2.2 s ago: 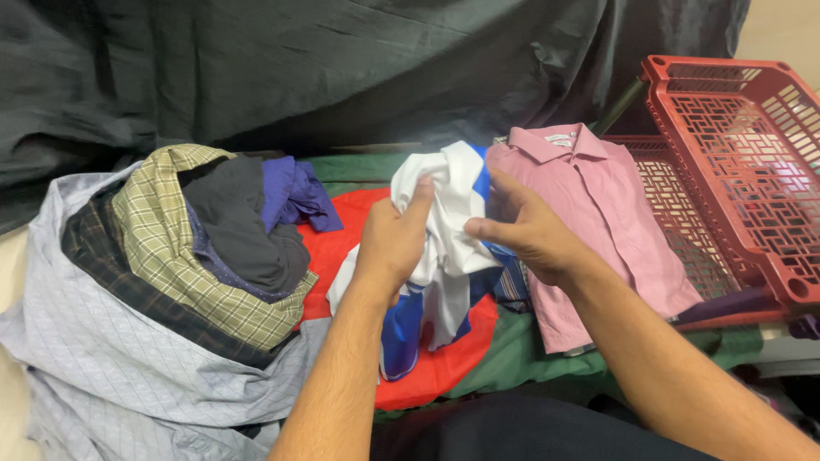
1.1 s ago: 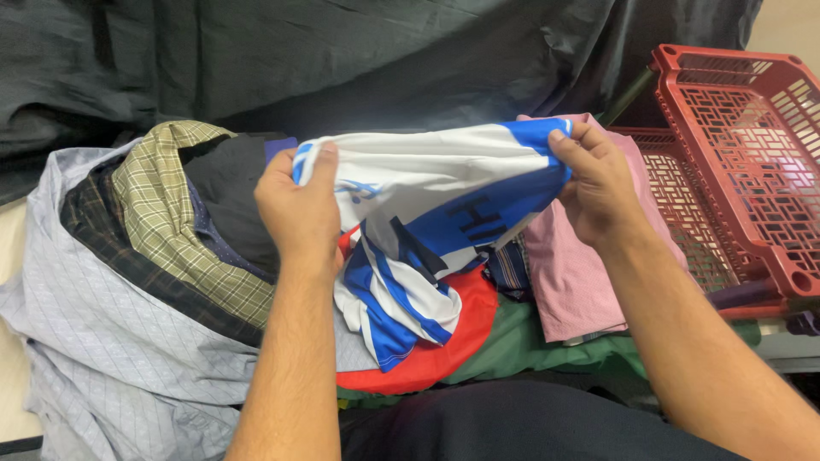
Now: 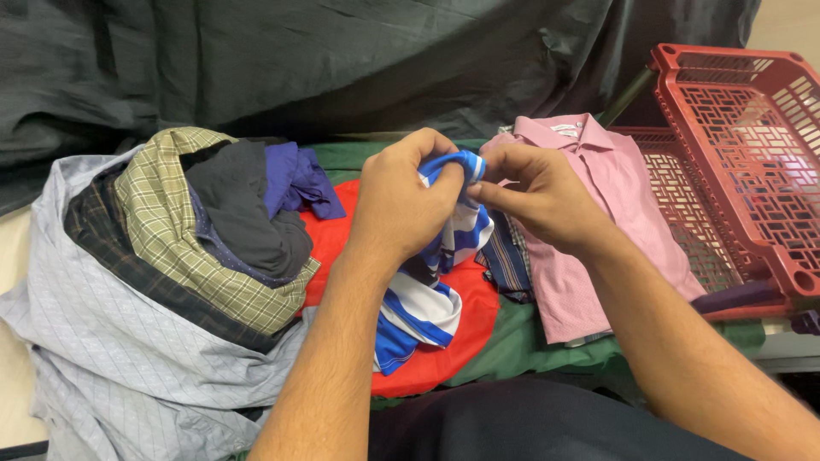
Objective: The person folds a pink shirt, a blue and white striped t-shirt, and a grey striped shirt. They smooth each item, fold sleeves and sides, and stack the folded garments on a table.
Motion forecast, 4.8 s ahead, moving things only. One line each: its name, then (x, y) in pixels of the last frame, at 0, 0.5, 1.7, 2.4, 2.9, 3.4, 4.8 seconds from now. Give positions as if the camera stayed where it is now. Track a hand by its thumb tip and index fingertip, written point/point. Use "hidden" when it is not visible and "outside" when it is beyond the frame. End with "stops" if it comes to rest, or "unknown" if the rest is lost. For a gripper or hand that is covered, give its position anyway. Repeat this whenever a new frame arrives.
blue and white striped t-shirt: (433, 256) (436, 241) (418, 218) (394, 238) (478, 277) (514, 344) outside
left hand: (460, 163)/(453, 156) (466, 124)/(459, 130) (287, 145)/(289, 130) (238, 160)/(241, 146) (254, 254)/(264, 229) (153, 322)/(172, 308) outside/(473, 392)
right hand: (475, 192)/(468, 178) (474, 205)/(469, 184) (577, 110)/(575, 103) (561, 188)/(559, 177) (786, 153)/(752, 165) outside (683, 376)/(644, 345)

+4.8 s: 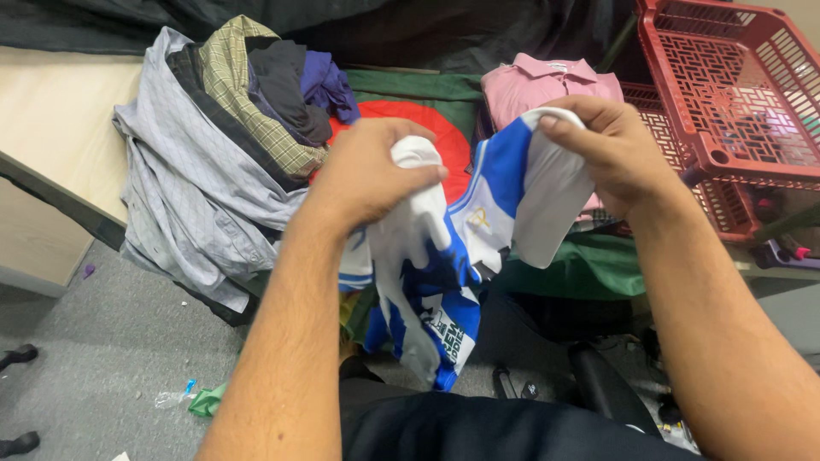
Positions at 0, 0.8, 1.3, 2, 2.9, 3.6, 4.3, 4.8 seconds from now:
blue and white striped t-shirt: (451, 250) (450, 183) (466, 239) (443, 210) (437, 225) (445, 175) stops
left hand: (436, 173)/(423, 136) (287, 113)/(283, 110) (484, 162)/(477, 165) (328, 111)/(316, 122) (320, 193)/(309, 197) (394, 199)/(384, 193) (366, 222)/(351, 212) (359, 201)/(352, 207)
right hand: (548, 125)/(534, 120) (621, 84)/(620, 82) (509, 148)/(510, 131) (565, 130)/(567, 123) (681, 93)/(669, 117) (522, 190)/(526, 187) (531, 224)/(546, 221) (531, 220)/(543, 218)

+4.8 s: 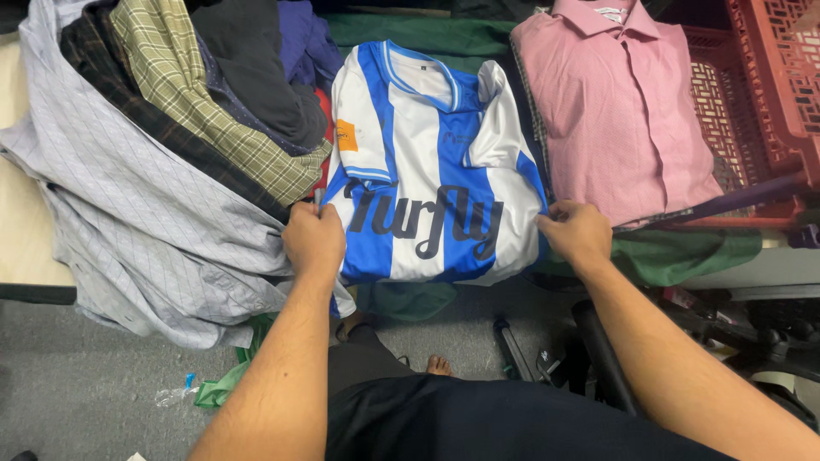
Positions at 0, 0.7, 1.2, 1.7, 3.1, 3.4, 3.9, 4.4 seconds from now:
blue and white striped t-shirt: (433, 173) (432, 131) (432, 154) (440, 176) (432, 193) (425, 199) (457, 208) (468, 217)
left hand: (328, 206)/(320, 211) outside/(52, 18) (92, 56)/(69, 73) (159, 147)/(161, 81) (313, 289)/(314, 294) (329, 321)/(344, 319) (420, 163)/(418, 149) (443, 160)/(436, 149)
right hand: (537, 219)/(550, 214) (777, 7)/(763, 22) (710, 46)/(709, 41) (710, 72)/(714, 42) (566, 202)/(574, 194) (551, 220)/(560, 214) (526, 254)/(529, 262) (547, 265)/(538, 272)

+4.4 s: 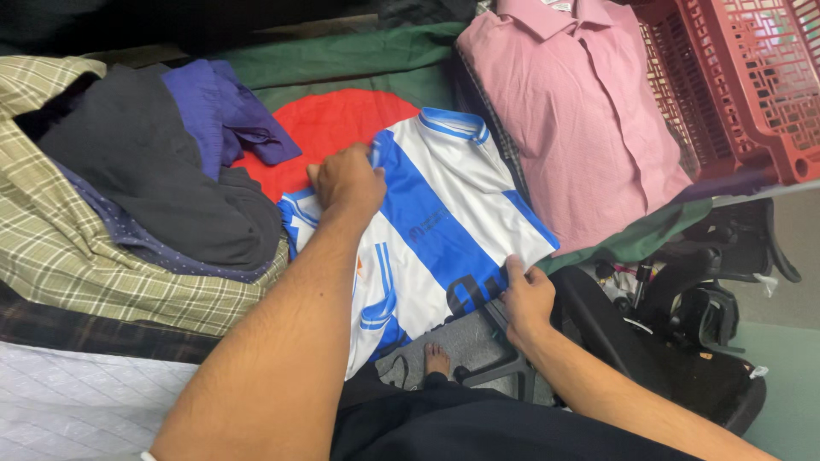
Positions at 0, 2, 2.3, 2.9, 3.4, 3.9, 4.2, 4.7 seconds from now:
blue and white striped t-shirt: (423, 230) outside (378, 112) (364, 139) (381, 145) (410, 221) (399, 198) outside
left hand: (380, 172)/(367, 158) outside (97, 41)/outside (49, 84)/outside (142, 135)/(97, 16) (235, 319)/(245, 289) (202, 115)/(183, 95) (81, 10)/outside
right hand: (515, 262)/(506, 270) outside (583, 2)/outside (595, 5)/outside (582, 0)/outside (629, 85)/(612, 86) (568, 26)/(557, 17) outside

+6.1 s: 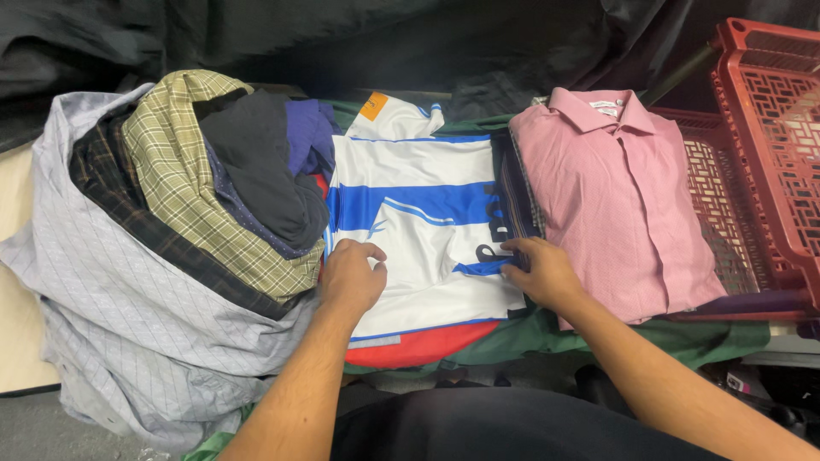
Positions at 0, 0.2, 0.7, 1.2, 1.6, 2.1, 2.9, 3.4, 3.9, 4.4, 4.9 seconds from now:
blue and white striped t-shirt: (423, 230) (423, 232) (422, 230) (424, 224) (426, 225) (432, 221) (420, 220) (423, 241) (420, 253) (426, 256) (428, 257)
left hand: (380, 269)/(381, 258) (373, 265)/(369, 252) (387, 238)/(389, 230) (370, 214)/(365, 203) (372, 169)/(373, 154) (363, 156)/(349, 132) (352, 147)/(356, 137) (345, 198)/(352, 185) (364, 279)/(359, 254) (361, 233)/(346, 223) (338, 212)/(318, 197)
right hand: (508, 270)/(509, 251) (501, 273)/(502, 260) (459, 239)/(453, 232) (455, 230)/(449, 222) (472, 182)/(468, 165) (481, 159)/(494, 130) (489, 149)/(490, 142) (510, 207)/(509, 194) (506, 241)/(501, 234) (501, 233)/(500, 226) (499, 203)/(502, 186)

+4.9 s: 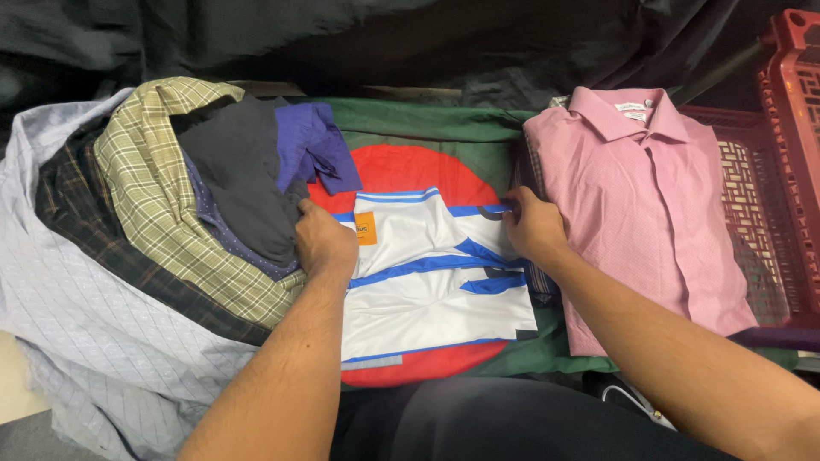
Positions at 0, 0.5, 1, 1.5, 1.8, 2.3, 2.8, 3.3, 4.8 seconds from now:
left hand: (333, 228)/(311, 211) (323, 207)/(316, 192) (372, 210)/(358, 220) (368, 254)/(376, 241) (365, 287)/(374, 274) (387, 316)/(393, 309) (386, 346)/(392, 339) (387, 351)/(392, 349) (369, 263)/(354, 248)
right hand: (510, 213)/(513, 195) (520, 206)/(524, 202) (450, 213)/(457, 200) (463, 245)/(461, 241) (500, 264)/(485, 261) (453, 296)/(458, 266) (467, 322)/(454, 305) (471, 328)/(452, 311) (458, 253)/(472, 257)

